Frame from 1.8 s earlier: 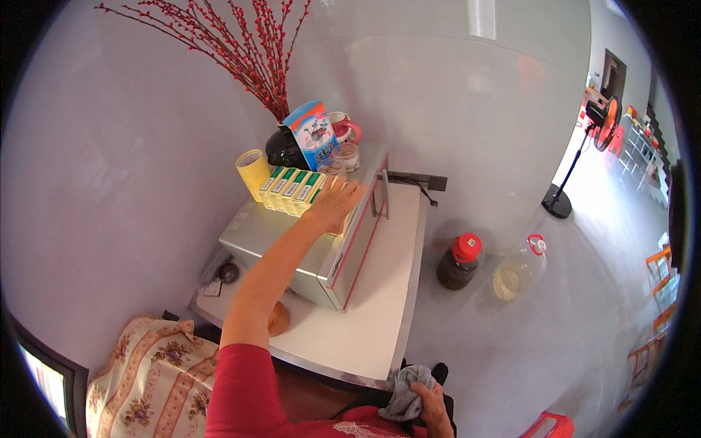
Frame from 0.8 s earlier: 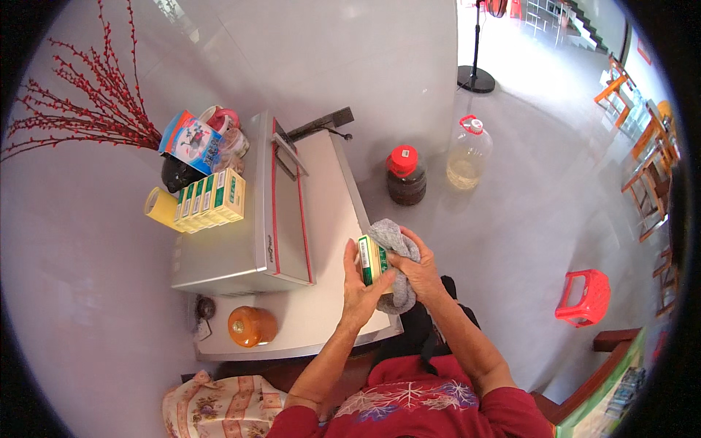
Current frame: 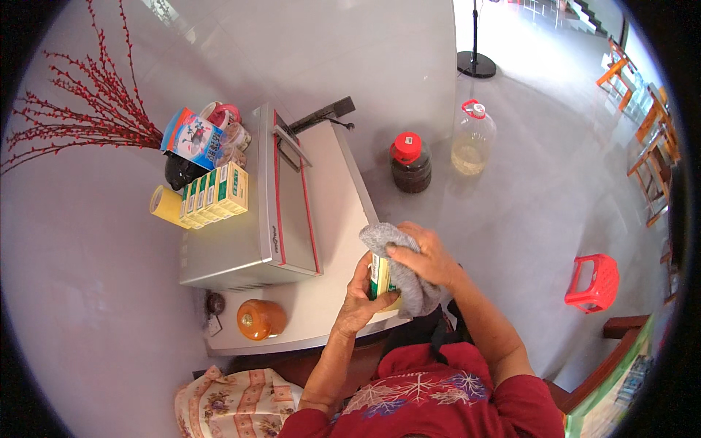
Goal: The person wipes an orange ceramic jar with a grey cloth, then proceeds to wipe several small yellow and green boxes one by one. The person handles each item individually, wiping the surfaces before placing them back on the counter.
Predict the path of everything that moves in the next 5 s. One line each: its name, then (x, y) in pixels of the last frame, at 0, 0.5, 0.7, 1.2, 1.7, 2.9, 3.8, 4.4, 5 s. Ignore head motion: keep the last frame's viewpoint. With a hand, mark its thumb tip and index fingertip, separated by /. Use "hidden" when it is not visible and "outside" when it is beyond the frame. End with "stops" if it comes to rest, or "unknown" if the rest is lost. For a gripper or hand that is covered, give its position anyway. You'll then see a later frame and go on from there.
grey cloth: (405, 274) (369, 268) (378, 297) (405, 265) (406, 293) (370, 271) (386, 283) (385, 299) (357, 293)
small yellow and green box: (381, 279) (381, 237) (362, 254) (376, 270) (376, 300) (349, 263) (364, 285) (350, 260) (348, 255)
left hand: (392, 297)/(378, 250) (372, 276)/(359, 244) (362, 275)/(351, 246) (374, 274)/(361, 247) (372, 294)/(365, 261) (354, 272)/(364, 252) (372, 289)/(369, 264) (337, 261)/(350, 246) (327, 258)/(354, 242)
right hand: (392, 252)/(390, 240) (384, 291)/(375, 261) (398, 310)/(388, 287) (407, 234)/(393, 238) (419, 298)/(396, 278) (380, 257)/(379, 230) (380, 258)/(378, 242) (391, 300)/(393, 278) (373, 311)/(366, 299)

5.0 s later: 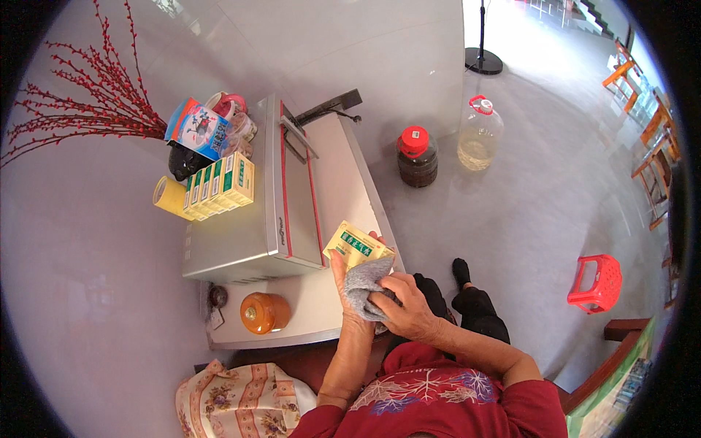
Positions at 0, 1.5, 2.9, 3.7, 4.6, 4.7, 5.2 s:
grey cloth: (366, 287) (385, 264) (431, 295) (419, 288) (412, 311) (423, 305) (416, 283)
small yellow and green box: (357, 247) (364, 272) (400, 297) (389, 287) (375, 284) (379, 286) (402, 307)
left hand: (336, 250)/(363, 234) (351, 269)/(368, 250) (410, 312)/(392, 271) (383, 280)/(389, 268) (368, 273)/(380, 262) (376, 280)/(379, 259) (413, 314)/(396, 266)
right hand: (381, 305)/(374, 293) (398, 282)/(392, 264) (427, 283)/(411, 273) (414, 262)/(404, 261) (413, 306)/(405, 292) (425, 297)/(417, 285) (408, 268)/(402, 261)

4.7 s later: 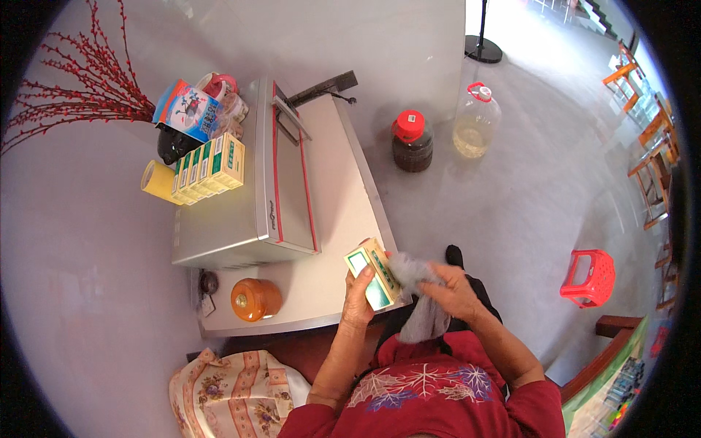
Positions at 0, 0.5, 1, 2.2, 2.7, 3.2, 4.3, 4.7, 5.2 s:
grey cloth: (418, 293) (412, 271) (377, 294) (397, 282) (386, 290) (375, 274) (417, 306) (425, 282) (405, 306)
small yellow and green box: (373, 274) (397, 296) (360, 260) (368, 272) (356, 256) (361, 248) (371, 267) (393, 277) (379, 273)
left hand: (370, 267)/(373, 245) (409, 304)/(391, 253) (344, 262)/(366, 245) (377, 279)/(368, 246) (332, 247)/(353, 234) (330, 247)/(366, 235) (356, 255)/(369, 239) (378, 259)/(396, 248) (352, 256)/(371, 242)
right hand: (421, 286)/(412, 273) (404, 255)/(397, 248) (392, 305)/(389, 285) (399, 238)/(394, 228) (395, 276)/(401, 265) (387, 285)/(386, 272) (407, 274)/(411, 282) (420, 259)/(420, 253) (410, 298)/(404, 290)

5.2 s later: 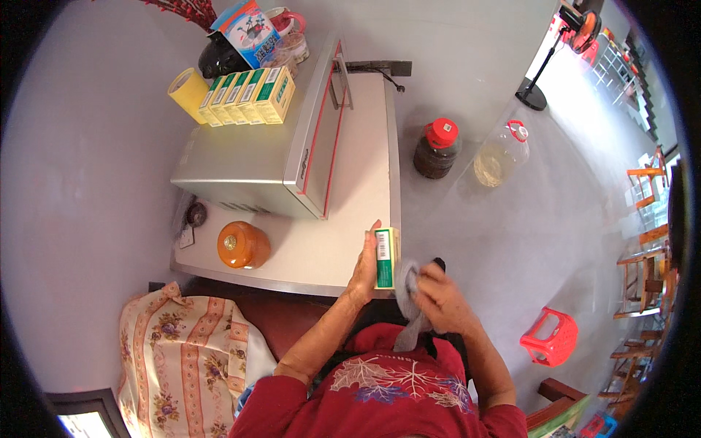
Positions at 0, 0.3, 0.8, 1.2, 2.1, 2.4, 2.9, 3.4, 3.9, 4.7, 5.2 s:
grey cloth: (409, 298) (394, 248) (396, 318) (397, 310) (399, 314) (398, 314) (399, 315) (402, 311) (415, 313) (416, 228) (445, 229)
small yellow and green box: (386, 258) (396, 283) (387, 258) (332, 258) (288, 230) (284, 229) (277, 228) hidden hidden (274, 238) (274, 238)
small yellow and green box: (275, 94) (275, 94) (275, 94) (275, 94) (275, 94) (275, 94) (275, 94) (275, 94) (289, 83) (415, 194) (418, 229)
left hand: (367, 233)/(386, 227) (385, 239)/(402, 235) (369, 238)/(384, 233) (347, 255)/(317, 230) (296, 238)/(279, 228) (288, 242)/(276, 225) (285, 243)/(270, 224) (283, 145)/(248, 123) (296, 115)/(284, 88) (399, 229)/(391, 208) (427, 257)/(415, 221)
right hand: (416, 291)/(413, 282) (406, 265)/(403, 252) (407, 322)/(402, 315) (409, 311)/(404, 302) (408, 312)/(405, 305) (410, 314)/(405, 306) (409, 315)/(408, 308) (410, 312)/(409, 303) (423, 313)/(423, 305) (431, 246)/(435, 226) (454, 217)/(460, 196)

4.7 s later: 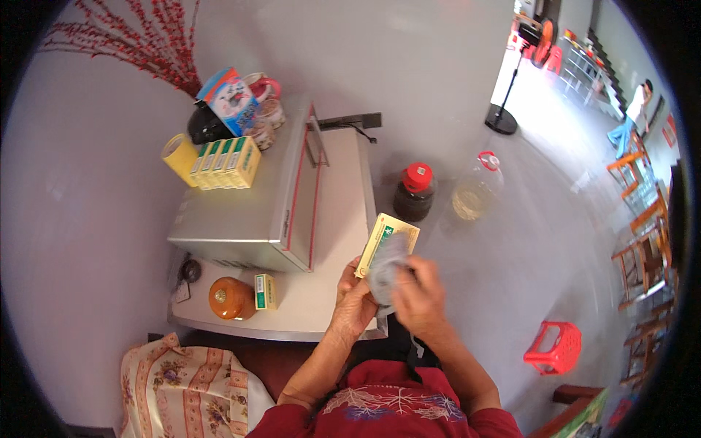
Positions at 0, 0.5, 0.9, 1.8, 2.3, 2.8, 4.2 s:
grey cloth: (387, 270) (414, 268) (363, 285) (416, 267) (424, 287) (425, 286) (412, 307)
small yellow and green box: (386, 241) (390, 272) (398, 260) (397, 288) (399, 271) (388, 269) (385, 302)
left hand: (373, 273)/(366, 255) (402, 295)/(388, 265) (394, 296)/(380, 274) (403, 303)/(393, 277) (400, 291)/(394, 265) (394, 289)/(385, 261) (399, 308)/(391, 267)
right hand: (403, 285)/(404, 267) (421, 257)/(424, 238) (386, 300)/(381, 286) (422, 267)/(422, 255) (431, 274)/(431, 264) (423, 275)/(426, 250) (411, 270)/(405, 260)

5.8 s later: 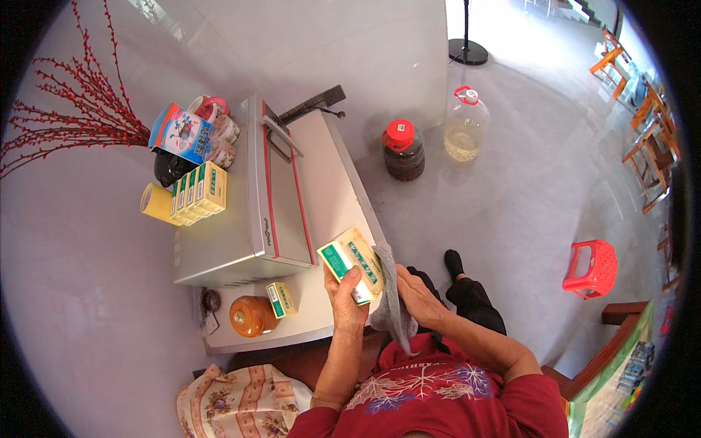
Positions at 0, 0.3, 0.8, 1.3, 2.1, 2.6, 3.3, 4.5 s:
grey cloth: (391, 298) (410, 262) (410, 264) (413, 288) (407, 288) (387, 248) (424, 296) (422, 311)
small yellow and green box: (350, 264) (387, 275) (393, 283) (402, 250) (371, 277) (386, 290) (394, 304) (386, 278)
left hand: (357, 271)/(346, 246) (406, 293)/(379, 244) (409, 300)/(387, 248) (382, 280)/(354, 248) (357, 265)/(369, 250) (365, 268)/(380, 255) (401, 307)/(399, 279) (384, 281)/(388, 258)
right hand: (393, 273)/(382, 265) (407, 242)/(393, 230) (405, 272)/(403, 233) (429, 242)/(427, 219) (390, 262)/(391, 254) (399, 282)/(395, 263) (401, 275)/(392, 264) (420, 275)/(413, 279)

